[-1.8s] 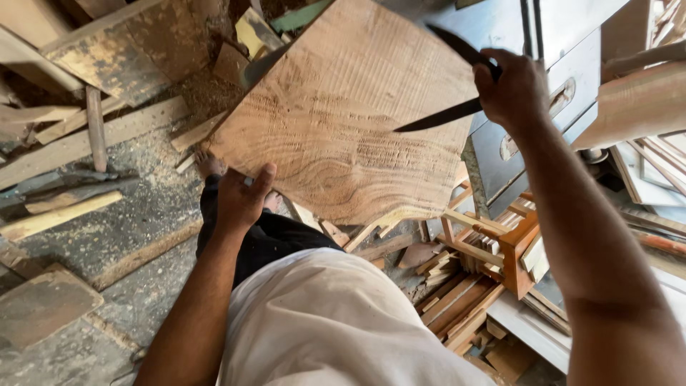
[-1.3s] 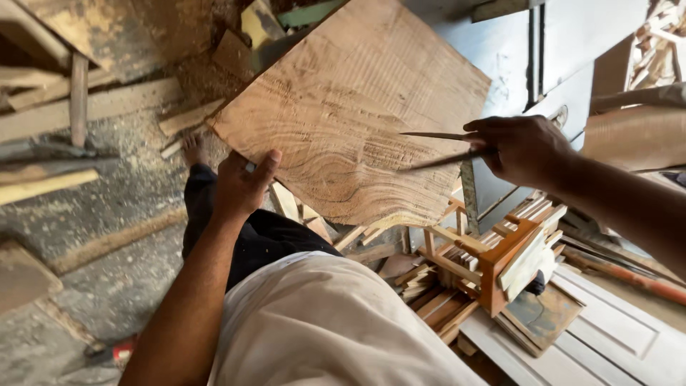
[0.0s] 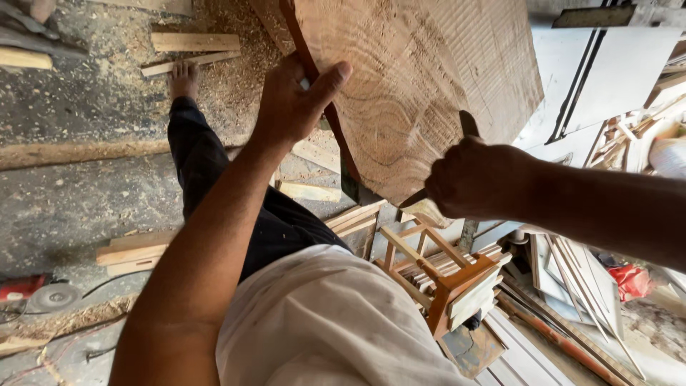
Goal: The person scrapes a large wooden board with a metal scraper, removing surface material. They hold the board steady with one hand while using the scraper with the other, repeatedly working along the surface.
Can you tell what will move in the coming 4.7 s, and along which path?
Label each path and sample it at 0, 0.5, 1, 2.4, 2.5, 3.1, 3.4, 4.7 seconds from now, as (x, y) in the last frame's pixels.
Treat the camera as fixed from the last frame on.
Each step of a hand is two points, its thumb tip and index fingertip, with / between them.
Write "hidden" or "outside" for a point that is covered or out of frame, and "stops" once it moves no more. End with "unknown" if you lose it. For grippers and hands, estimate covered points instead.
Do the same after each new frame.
large dark metal dividers: (454, 165) (458, 145) (478, 77) (506, 148) (510, 148) (495, 144) (550, 222) (465, 210)
white and blue tape measure: (303, 83) (306, 78) hidden outside outside outside outside (407, 83)
left hand: (342, 75)/(330, 94) (345, 66)/(334, 77) (345, 78)/(335, 73) (294, 26)/(290, 1) (292, 27)/outside (292, 29)/(283, 1) (299, 22)/outside (413, 174)/(437, 148)
right hand: (452, 179)/(456, 170) (456, 158)/(458, 146) (474, 80)/(513, 61) (519, 135)/(522, 129) (522, 133)/(529, 124) (510, 142)/(513, 135) (548, 220)/(559, 209) (470, 235)/(492, 223)

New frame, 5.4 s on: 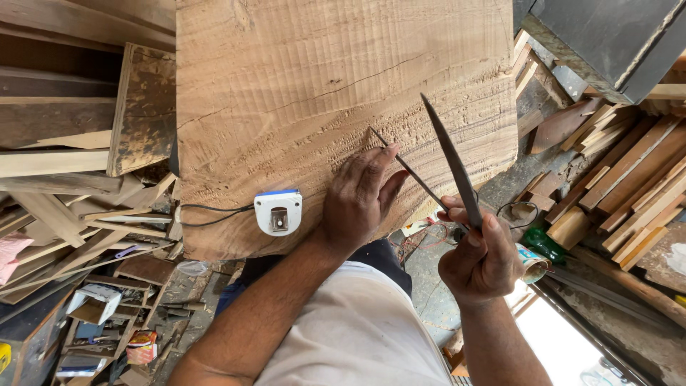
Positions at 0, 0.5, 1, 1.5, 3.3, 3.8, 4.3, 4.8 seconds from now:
large dark metal dividers: (456, 188) (454, 191) (437, 178) (450, 122) (418, 134) (420, 137) (331, 124) (361, 96)
white and blue tape measure: (279, 212) (279, 212) (279, 212) (279, 212) hidden hidden hidden (197, 175)
left hand: (406, 176)/(393, 145) (405, 179)/(393, 148) (406, 170)/(393, 142) (403, 209)/(404, 180) unknown
right hand: (476, 235)/(489, 214) (479, 241)/(492, 220) (475, 216)/(474, 209) (466, 148)/(473, 136) (462, 128)/(414, 138) (451, 135)/(413, 143) (350, 119)/(337, 96) (382, 87)/(359, 54)

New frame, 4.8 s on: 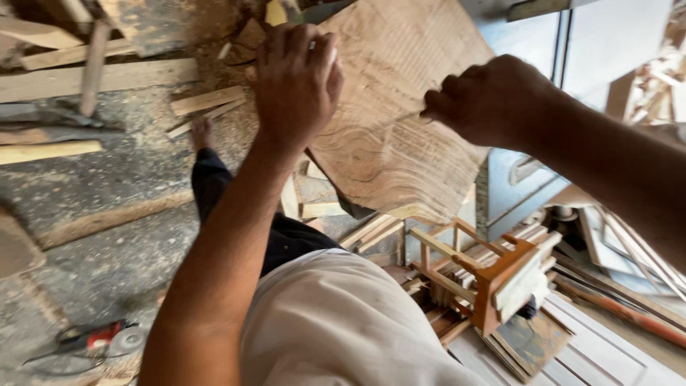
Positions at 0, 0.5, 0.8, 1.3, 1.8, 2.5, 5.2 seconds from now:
large dark metal dividers: (427, 113) (499, 166) (513, 130) (500, 162) (471, 87) (522, 106) (428, 94)
white and blue tape measure: (315, 46) (315, 53) (315, 57) (320, 56) (318, 60) (314, 68) hidden
left hand: (338, 58)/(332, 33) (325, 69)/(317, 44) (316, 66)/(311, 45) (333, 59)/(321, 34) (342, 64)/(325, 40) (328, 73)/(318, 48) unknown
right hand: (449, 114)/(448, 91) (514, 153)/(500, 132) (521, 148)/(517, 143) (517, 161)/(509, 135) (459, 83)/(476, 73) (518, 83)/(526, 100) (444, 95)/(472, 77)

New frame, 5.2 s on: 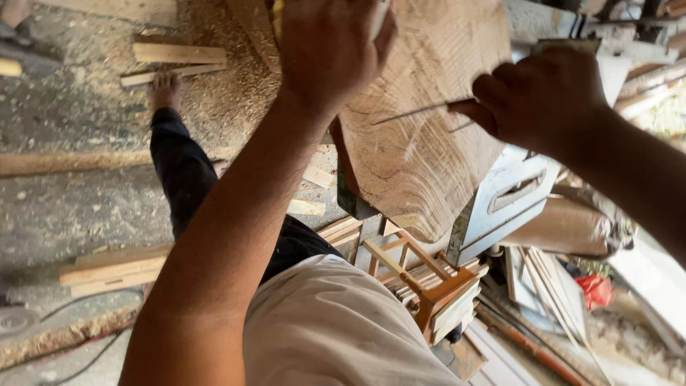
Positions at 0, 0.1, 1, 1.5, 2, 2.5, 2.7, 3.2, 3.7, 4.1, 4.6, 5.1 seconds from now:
large dark metal dividers: (456, 107) (449, 154) (506, 76) (512, 94) (502, 137) (480, 114) (488, 122) (485, 146) (474, 149) (476, 153) (482, 136) (465, 97)
white and blue tape measure: hidden (377, 10) (375, 20) (367, 28) (368, 31) (393, 71) stops
right hand: (474, 112)/(503, 100) (474, 150)/(447, 150) (499, 57)/(527, 58) (503, 64)/(525, 85) (511, 104)/(516, 134) (484, 95)/(483, 65) (487, 117)/(485, 93) (489, 143)/(497, 128) (488, 145)/(482, 136) (490, 153)/(501, 133) (507, 127)/(505, 118) (491, 112)/(489, 86)

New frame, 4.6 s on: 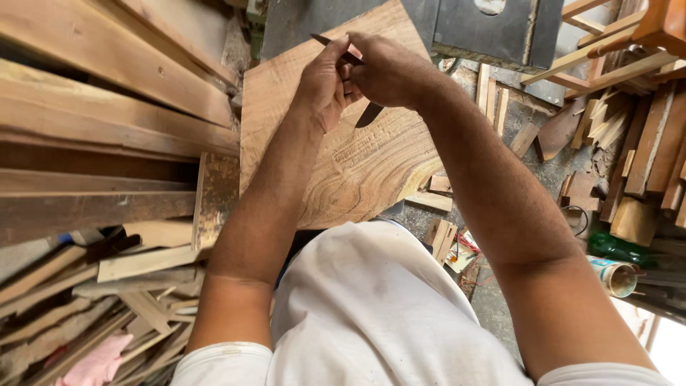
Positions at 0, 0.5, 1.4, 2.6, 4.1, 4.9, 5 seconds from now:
large dark metal dividers: (359, 77) (321, 94) (389, 151) (407, 77) (377, 155) outside outside
white and blue tape measure: (279, 201) (279, 201) (279, 201) (263, 195) (265, 235) (262, 227) (263, 226)
left hand: (343, 34)/(355, 55) (302, 73)/(317, 84) (357, 147)/(344, 134) (329, 173)/(314, 166) (263, 202)/(235, 209) (263, 196)/(226, 205) (266, 198)/(232, 207)
right hand: (349, 69)/(348, 50) (327, 101)/(308, 91) (396, 168)/(391, 148) (404, 99)/(402, 91) (392, 130)/(372, 122) outside outside

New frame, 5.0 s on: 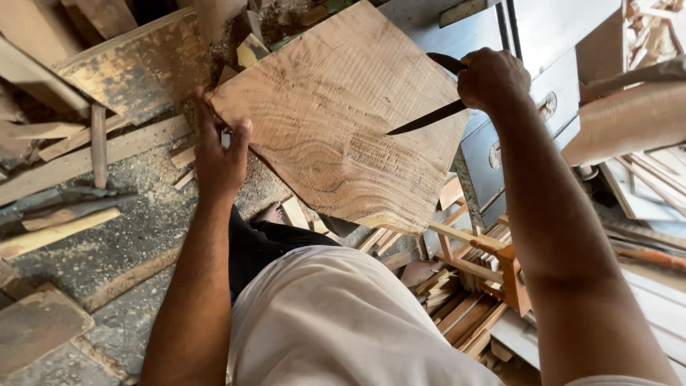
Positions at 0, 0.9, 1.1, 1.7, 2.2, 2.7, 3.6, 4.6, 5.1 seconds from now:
large dark metal dividers: (457, 88) (401, 181) (400, 179) (396, 174) (384, 171) (385, 175) (467, 94) (400, 178) (374, 172)
white and blue tape measure: (226, 138) (220, 137) (221, 129) (223, 139) hidden hidden hidden (212, 120) hidden
left hand: (246, 119)/(193, 89) (240, 127)/(191, 90) (239, 117)/(197, 86) (248, 123)/(187, 99) (361, 215)/(354, 205) (363, 220)/(354, 212) (327, 172)/(327, 158) (235, 102)/(211, 77) unknown
right hand: (469, 78)/(463, 67) (431, 202)/(400, 185) (427, 201)/(393, 183) (420, 184)/(405, 174) (407, 186)/(387, 175) (407, 193)/(392, 181) (476, 81)/(472, 63) (432, 189)/(423, 180) (419, 161)/(394, 151)

